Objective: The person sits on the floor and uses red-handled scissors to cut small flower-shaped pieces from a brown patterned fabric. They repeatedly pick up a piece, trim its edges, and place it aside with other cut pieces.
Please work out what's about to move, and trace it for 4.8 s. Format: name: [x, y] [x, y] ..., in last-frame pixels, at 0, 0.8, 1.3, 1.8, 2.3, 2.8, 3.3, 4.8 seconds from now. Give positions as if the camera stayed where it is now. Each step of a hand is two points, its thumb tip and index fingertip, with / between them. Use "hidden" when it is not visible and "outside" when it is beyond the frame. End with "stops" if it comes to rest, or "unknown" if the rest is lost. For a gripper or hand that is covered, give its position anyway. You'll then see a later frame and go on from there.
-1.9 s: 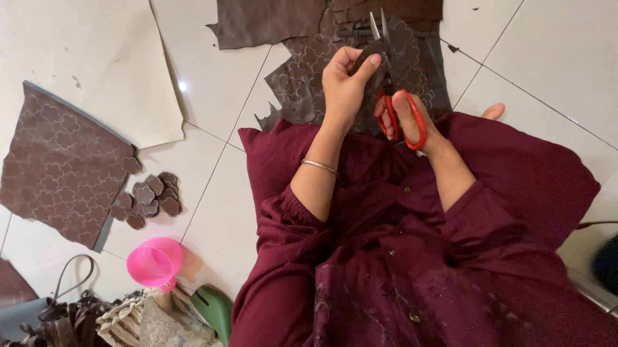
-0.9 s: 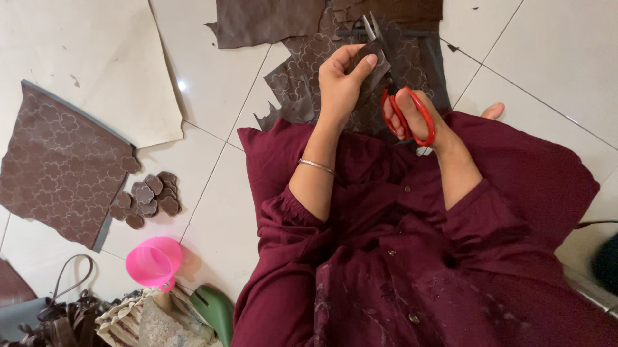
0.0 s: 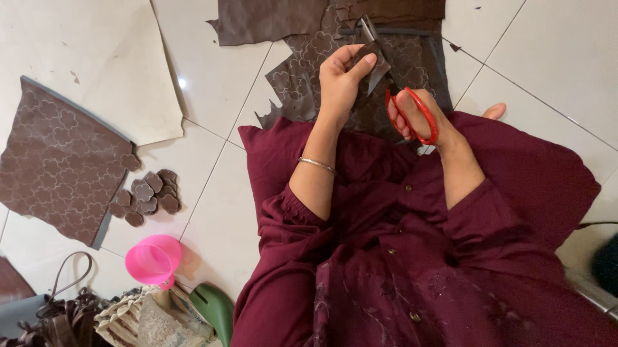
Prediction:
red-handled scissors: [392, 84] [394, 83] [405, 76] [436, 57] [391, 78] [381, 84] [384, 85] [386, 82]
brown flower-shaped fabric piece: [371, 60] [369, 61] [367, 65] [384, 79] [349, 31] [357, 43] [359, 44] [354, 43]
left hand: [373, 57]/[373, 52] [373, 57]/[373, 56] [362, 62]/[368, 56] [387, 79]/[391, 63] [345, 47]/[333, 27] [365, 50]/[356, 36] [367, 51]/[359, 36] [360, 50]/[357, 36]
right hand: [407, 92]/[396, 120] [412, 91]/[394, 119] [412, 81]/[397, 108] [410, 76]/[411, 78] [383, 93]/[378, 94] [379, 103]/[371, 103] [392, 100]/[380, 114] [393, 96]/[389, 118]

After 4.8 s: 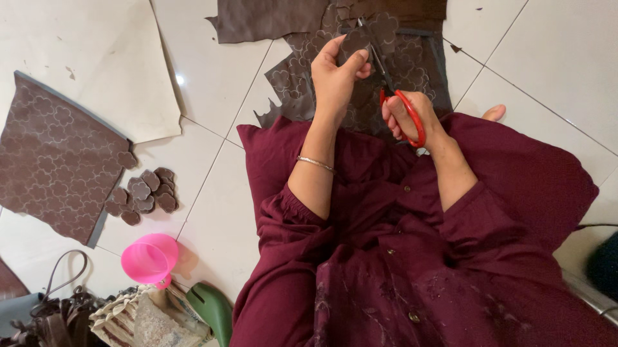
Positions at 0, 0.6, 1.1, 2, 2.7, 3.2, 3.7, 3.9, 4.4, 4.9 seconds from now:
brown flower-shaped fabric piece: [356, 43] [353, 46] [358, 51] [359, 45] [371, 52] [372, 53] [371, 52] [369, 52] stops
left hand: [362, 51]/[359, 36] [359, 53]/[356, 37] [362, 58]/[361, 46] [354, 55]/[360, 47] [373, 59]/[373, 52] [375, 60]/[373, 55] [373, 58]/[371, 55] [371, 58]/[371, 53] stops
right hand: [395, 98]/[389, 119] [397, 97]/[393, 122] [405, 95]/[382, 122] [393, 93]/[380, 101] [388, 96]/[378, 96] [394, 99]/[376, 99] [401, 98]/[381, 106] [404, 98]/[386, 112] [404, 98]/[391, 115] [405, 95]/[397, 116]

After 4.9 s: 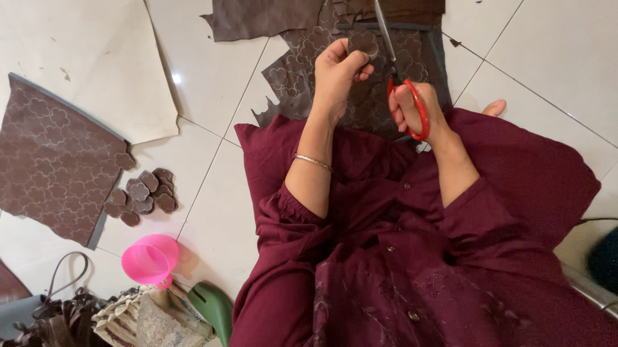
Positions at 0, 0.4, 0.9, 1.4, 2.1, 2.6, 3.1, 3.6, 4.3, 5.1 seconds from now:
red-handled scissors: [395, 73] [392, 73] [389, 76] [389, 77] [389, 80] [390, 79] [394, 72] [419, 57] [391, 75] [390, 77]
brown flower-shaped fabric piece: [363, 45] [369, 51] [365, 47] [365, 47] [366, 50] [367, 51] [363, 48] [379, 58] [370, 47] [370, 48]
left hand: [364, 54]/[364, 49] [368, 57]/[368, 52] [371, 48]/[369, 52] [374, 48]/[370, 53] [374, 51]/[371, 56] [375, 50]/[374, 52] [372, 48]/[365, 48] [381, 62]/[377, 64] [374, 53]/[372, 51] [378, 49]/[375, 52]
right hand: [403, 90]/[396, 112] [392, 90]/[379, 94] [392, 92]/[378, 98] [397, 94]/[381, 105] [408, 98]/[370, 104] [407, 96]/[384, 110] [397, 85]/[389, 104] [396, 76]/[396, 69] [383, 92]/[374, 90] [394, 93]/[383, 104]

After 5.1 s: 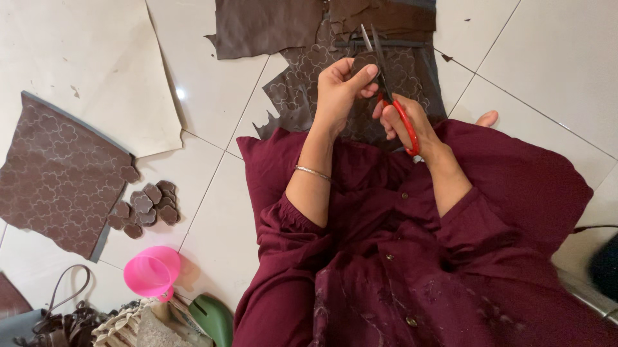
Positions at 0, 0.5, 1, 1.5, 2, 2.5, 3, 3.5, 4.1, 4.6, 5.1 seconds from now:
red-handled scissors: [385, 92] [386, 91] [386, 91] [386, 91] [387, 91] [385, 90] [384, 90] [388, 88] [398, 79] [398, 76] [434, 58]
brown flower-shaped fabric piece: [365, 65] [362, 64] [357, 61] [360, 59] [364, 62] [361, 62] [359, 62] [356, 63] [364, 72] [366, 65] [201, 73]
left hand: [373, 66]/[370, 68] [371, 66]/[368, 68] [365, 62]/[361, 62] [367, 64]/[365, 63] [370, 67]/[368, 69] [368, 66]/[366, 69] [366, 66]/[361, 69] [360, 66]/[358, 66] [361, 74]/[356, 66] [356, 69]/[355, 65] [196, 89]/[190, 82]
right hand: [389, 106]/[380, 117] [392, 105]/[385, 122] [387, 104]/[387, 125] [384, 105]/[373, 110] [393, 106]/[377, 117] [390, 105]/[381, 121] [396, 101]/[384, 125] [396, 97]/[379, 117] [384, 94]/[386, 97] [384, 91]/[386, 97] [420, 66]/[409, 79]

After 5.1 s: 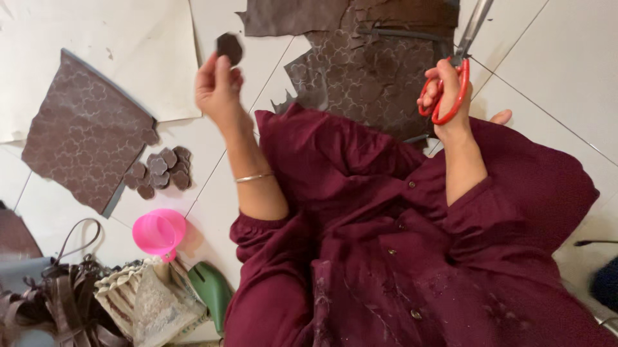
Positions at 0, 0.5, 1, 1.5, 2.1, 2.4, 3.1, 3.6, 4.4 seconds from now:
red-handled scissors: [458, 56] [463, 54] [464, 55] [426, 61] [401, 80] stops
brown flower-shaped fabric piece: [229, 48] [141, 167] hidden hidden hidden hidden hidden hidden hidden
brown flower-shaped fabric piece: hidden hidden [378, 36] [376, 45] [382, 53] stops
left hand: [223, 63]/[217, 56] [154, 157]/[129, 169] [387, 59]/[395, 26] [377, 48]/[369, 44] [384, 57]/[376, 47] [388, 60]/[381, 50] [386, 60]/[381, 49] [386, 54]/[380, 47] [391, 57]/[385, 45]
right hand: [444, 63]/[431, 75] [451, 54]/[439, 67] [450, 57]/[437, 70] [416, 72]/[400, 80] [393, 96]/[387, 95] [398, 96]/[387, 96] [407, 94]/[395, 109] stops

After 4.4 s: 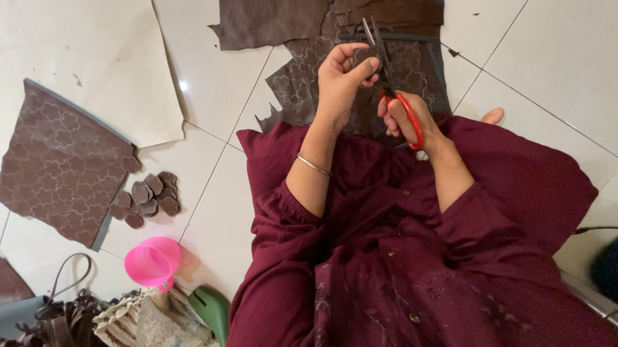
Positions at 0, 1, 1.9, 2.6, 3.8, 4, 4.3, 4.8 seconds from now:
red-handled scissors: [389, 86] [391, 86] [420, 64] [388, 81] [388, 87] stops
brown flower-shaped fabric piece: [366, 59] [357, 54] [379, 72] [366, 57] stops
left hand: [374, 59]/[367, 47] [364, 59]/[360, 47] [380, 76]/[378, 67] [369, 57]/[364, 53] [366, 56]/[359, 53] [370, 60]/[364, 55] stops
right hand: [395, 99]/[384, 116] [400, 94]/[392, 118] [401, 83]/[397, 82] [386, 98]/[373, 99] [411, 96]/[375, 116] [411, 97]/[371, 113] [413, 98]/[377, 117] [410, 99]/[381, 120]

